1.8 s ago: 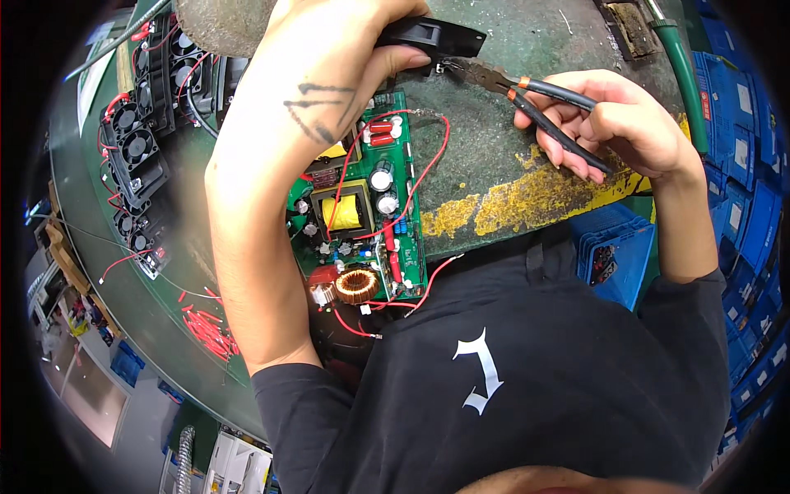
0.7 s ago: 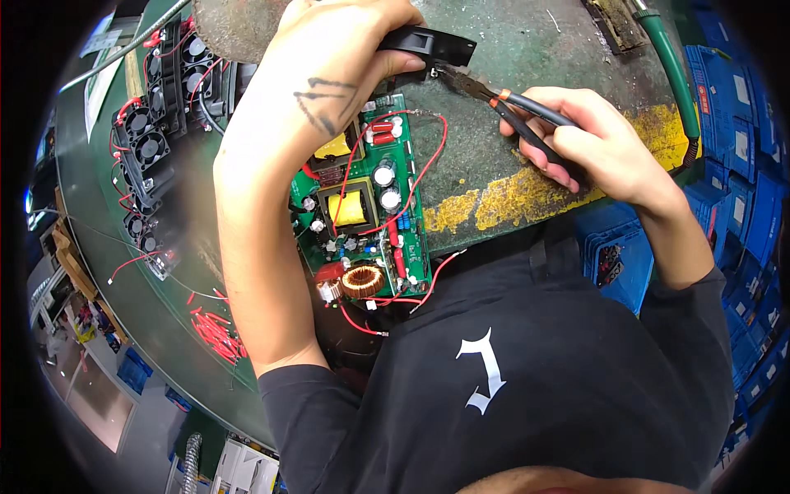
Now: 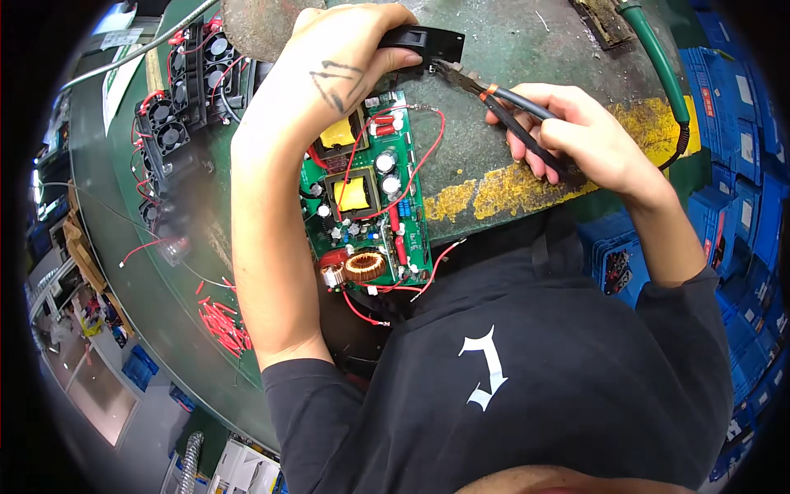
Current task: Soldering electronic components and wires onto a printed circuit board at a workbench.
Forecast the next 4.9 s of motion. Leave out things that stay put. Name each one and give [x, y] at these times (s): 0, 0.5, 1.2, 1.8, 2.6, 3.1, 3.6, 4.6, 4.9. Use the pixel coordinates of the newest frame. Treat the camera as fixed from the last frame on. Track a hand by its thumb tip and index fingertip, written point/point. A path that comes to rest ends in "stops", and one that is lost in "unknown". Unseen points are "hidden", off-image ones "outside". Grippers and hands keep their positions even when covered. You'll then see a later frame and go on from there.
black-handled cutting pliers: [499, 103] [500, 104] [500, 103] [495, 106] [490, 114] [522, 81] [504, 100] stops
black dual-fan panel: [416, 43] [417, 41] [413, 42] [421, 39] [418, 37] [430, 45] [382, 44] stops
green-handled soldering iron: [632, 12] [632, 12] [632, 12] [632, 12] [632, 12] [632, 12] [632, 12] [690, 37] [692, 29]
silver solder wire: hidden hidden hidden hidden hidden hidden [242, 237] [243, 223] [222, 215]
left hand: [429, 79]/[420, 26] [418, 60]/[411, 22] [429, 73]/[420, 21] [416, 54]/[407, 18] [412, 46]/[406, 18] [422, 65]/[436, 8] [227, 271]/[217, 255] [252, 235]/[246, 233] [240, 231]/[220, 213]
right hand: [542, 136]/[495, 125] [542, 137]/[495, 125] [542, 137]/[497, 125] [530, 138]/[497, 131] [514, 150]/[505, 119] [531, 112]/[548, 49] unknown

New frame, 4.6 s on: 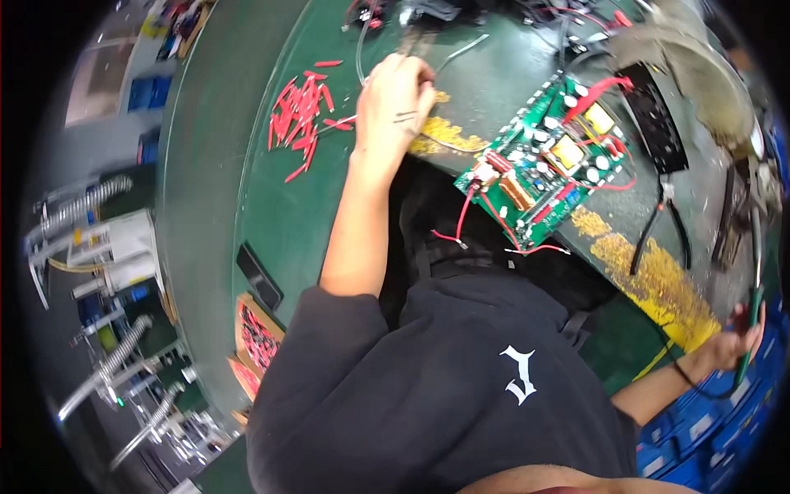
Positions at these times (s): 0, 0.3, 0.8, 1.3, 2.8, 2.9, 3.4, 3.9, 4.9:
green-handled soldering iron: [755, 291] [760, 291] [750, 303] [752, 322] [698, 254] [698, 256] [698, 260] [741, 323] [716, 346]
silver solder wire: [434, 72] [439, 49] [470, 48] [520, 66] [619, 161] [618, 161] [614, 160] [525, 122] [407, 87]
left hand: [427, 85]/[425, 79] [432, 72]/[439, 47] [435, 73]/[457, 43] [469, 84]/[511, 47] [585, 161]/[611, 151] [585, 162]/[611, 152] [580, 161]/[606, 151] [499, 141]/[521, 115] [408, 107]/[414, 84]
right hand: [757, 330]/[759, 300] [762, 333]/[764, 303] [752, 343]/[753, 314] [749, 371]/[756, 340] [717, 320]/[714, 288] [716, 322]/[714, 290] [712, 332]/[712, 298] [733, 388]/[742, 356] [712, 391]/[717, 366]

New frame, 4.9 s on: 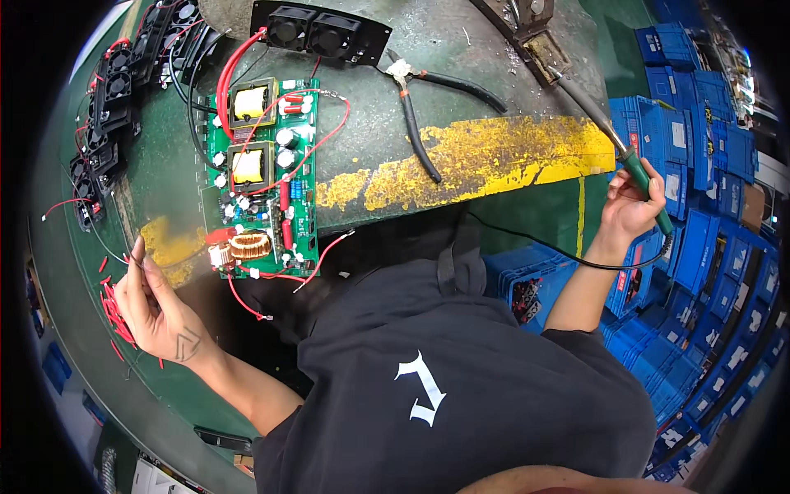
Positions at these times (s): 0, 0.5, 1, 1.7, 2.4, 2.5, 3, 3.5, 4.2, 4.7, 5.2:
green-handled soldering iron: [620, 144] [628, 137] [639, 135] [640, 126] [653, 126] [653, 124] [663, 117] [631, 107] [617, 107] [616, 121] [621, 126]
right hand: [656, 182]/[639, 156] [656, 174]/[655, 151] [660, 189]/[662, 184] [666, 171]/[664, 156] [695, 152]/[681, 139] [695, 147]/[682, 135] [703, 147]/[690, 133] [673, 145]/[666, 127] [657, 152]/[651, 122] [641, 182]/[635, 165] [654, 196]/[651, 185]

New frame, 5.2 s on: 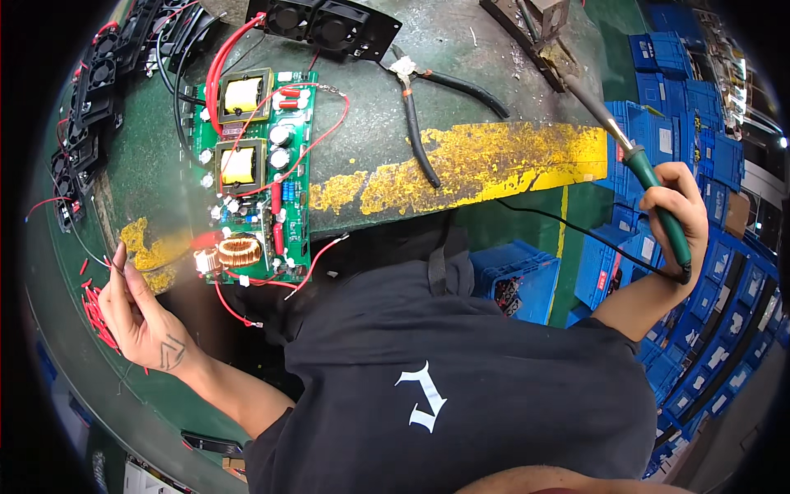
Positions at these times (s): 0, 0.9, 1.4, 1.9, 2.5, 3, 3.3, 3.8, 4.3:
green-handled soldering iron: [623, 142] [545, 64] [540, 63] [541, 68] [546, 74] [545, 71] [547, 72] [548, 69] hidden
pair of thick black wires: [170, 74] [170, 74] [129, 120] [168, 54] [190, 69] [213, 68] [212, 68] [252, 54] [258, 85]
left hand: [128, 269]/[117, 251] [161, 152]/[153, 128] [159, 117]/[147, 74] [200, 71]/[199, 64] [195, 80]/[192, 73] [198, 98]/[214, 59] [211, 91]/[227, 39] [238, 78]/[244, 56] [234, 93]/[245, 73]
right hand: [649, 212]/[648, 202] [612, 121]/[585, 85] [606, 115]/[579, 80] [601, 115]/[577, 83] [605, 119]/[579, 85] stops

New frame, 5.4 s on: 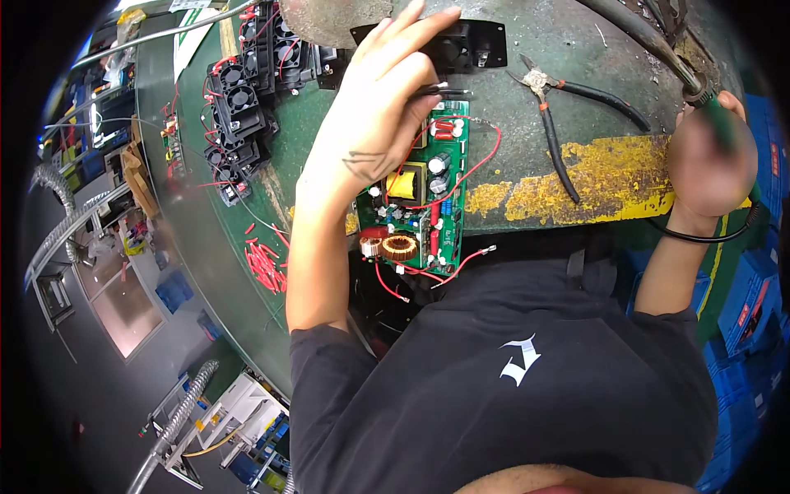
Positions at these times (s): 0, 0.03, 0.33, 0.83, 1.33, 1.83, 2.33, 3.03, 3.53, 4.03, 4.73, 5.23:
black dual-fan panel: [437, 46] [445, 42] [449, 70] [442, 79] [454, 83] [451, 82] [457, 80] stops
green-handled soldering iron: [685, 77] [686, 79] [688, 80] [689, 79] [701, 81] [680, 192] [619, 205] [605, 203] [604, 204] [602, 205] [576, 225] [575, 223]
pair of thick black wires: [430, 91] [437, 87] [433, 62] [425, 60] [435, 99] [447, 120] [459, 134] [461, 131] [461, 131] stops
left hand: [458, 86]/[448, 81] [462, 78]/[446, 80] [446, 71]/[438, 63] [427, 86]/[425, 78] [470, 94]/[456, 84] [462, 123]/[427, 113] [478, 114]/[452, 109] [478, 115]/[450, 108] [476, 114]/[446, 107] [476, 117]/[447, 108] [477, 121]/[447, 111] [478, 124]/[449, 113]
right hand: [748, 146]/[717, 92] [747, 142]/[715, 89] [746, 143]/[716, 93] [748, 145]/[718, 91] [753, 143]/[722, 92] [738, 281]/[729, 234] [688, 281]/[676, 236] [658, 285]/[657, 238] unknown

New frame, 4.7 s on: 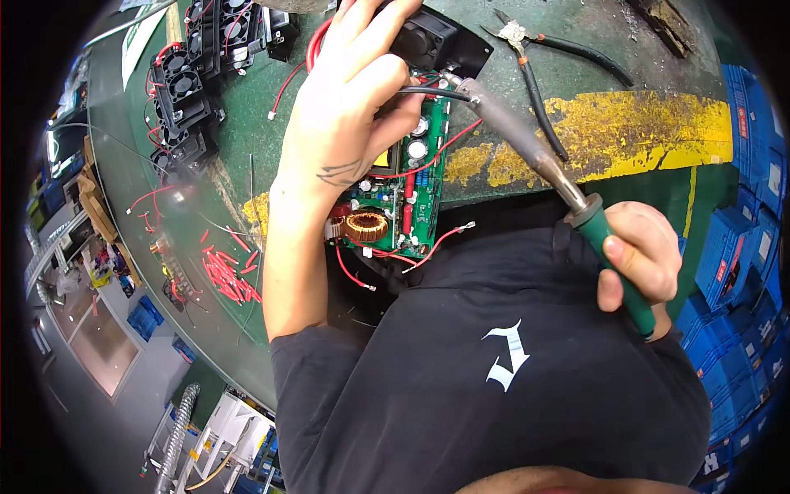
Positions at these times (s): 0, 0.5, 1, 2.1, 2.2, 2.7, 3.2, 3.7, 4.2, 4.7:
black dual-fan panel: [418, 40] [419, 37] [421, 38] [423, 42] [425, 41] [436, 33] [426, 41] [424, 40] [418, 40] [417, 33]
green-handled soldering iron: [568, 190] [566, 188] [572, 183] [565, 188] [565, 188] [572, 184] [560, 190] [561, 194] [560, 196] [611, 211]
pair of thick black wires: [420, 90] [420, 90] [421, 90] [424, 93] [425, 92] [433, 77] [425, 78] stops
left hand: [440, 84]/[403, 76] [440, 88]/[406, 78] [438, 83]/[413, 73] [446, 77]/[421, 69] [448, 79]/[421, 70] [425, 95]/[420, 73] [445, 81]/[427, 75] [450, 85]/[428, 76] [443, 82]/[421, 77] [417, 84]/[419, 63]
right hand: [600, 268]/[613, 242] [601, 271]/[613, 235] [607, 264]/[623, 233] [596, 264]/[609, 240] [597, 262]/[611, 240] [600, 264]/[612, 236] [592, 261]/[604, 242] [589, 266]/[600, 246] [588, 271]/[598, 248] [636, 299]/[652, 265]

